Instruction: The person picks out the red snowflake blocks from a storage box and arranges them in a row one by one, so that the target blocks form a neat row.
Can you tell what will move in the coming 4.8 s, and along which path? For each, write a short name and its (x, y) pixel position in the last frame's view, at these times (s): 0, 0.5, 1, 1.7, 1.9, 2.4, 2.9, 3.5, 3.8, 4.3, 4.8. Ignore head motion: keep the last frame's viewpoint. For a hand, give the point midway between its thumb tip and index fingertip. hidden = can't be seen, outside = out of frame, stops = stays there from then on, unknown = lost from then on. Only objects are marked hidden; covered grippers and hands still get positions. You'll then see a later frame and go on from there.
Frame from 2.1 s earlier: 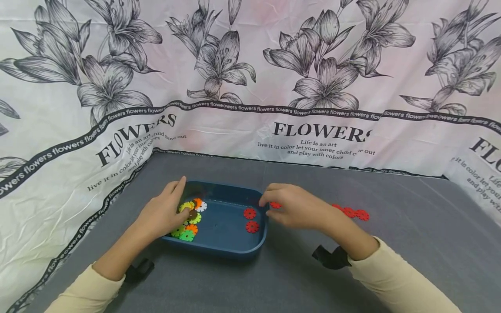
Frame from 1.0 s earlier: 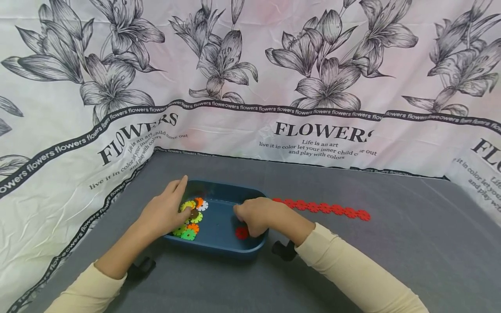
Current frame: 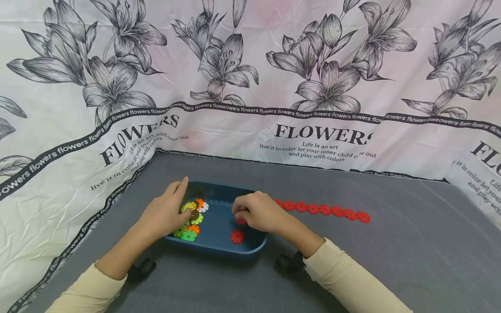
red snowflake block: (241, 219) (239, 209) (250, 202) (276, 198) (287, 198) (311, 196) (340, 199) (374, 211) (380, 218) stops
right hand: (239, 215) (241, 206) (254, 199) (280, 195) (290, 194) (317, 193) (345, 195) (375, 207) (380, 214) (376, 220) (375, 220)

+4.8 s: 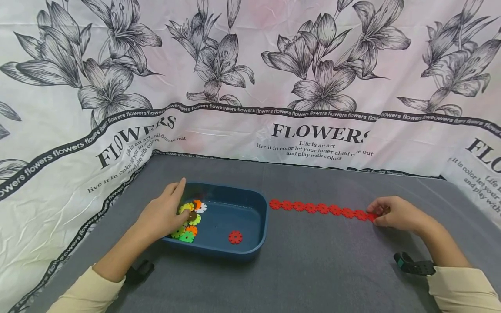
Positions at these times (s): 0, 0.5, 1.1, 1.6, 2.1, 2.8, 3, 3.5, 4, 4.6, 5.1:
red snowflake block: (235, 237) (235, 237) (235, 237) (235, 237) (235, 238) (236, 235) (235, 235) (231, 226) (238, 216) (269, 208) (302, 204)
right hand: (373, 218) (373, 218) (361, 210) (297, 208) (238, 241) (241, 235) (240, 235) (232, 225) (241, 214) (274, 205) (308, 203)

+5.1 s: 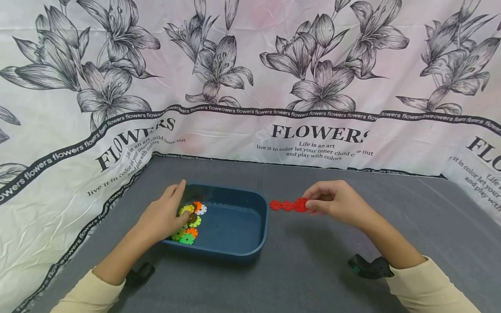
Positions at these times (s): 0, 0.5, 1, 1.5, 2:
red snowflake block: (301, 204) (329, 201) (375, 206) (387, 216) (387, 218)
right hand: (308, 204) (335, 198) (378, 204) (391, 214) (387, 218)

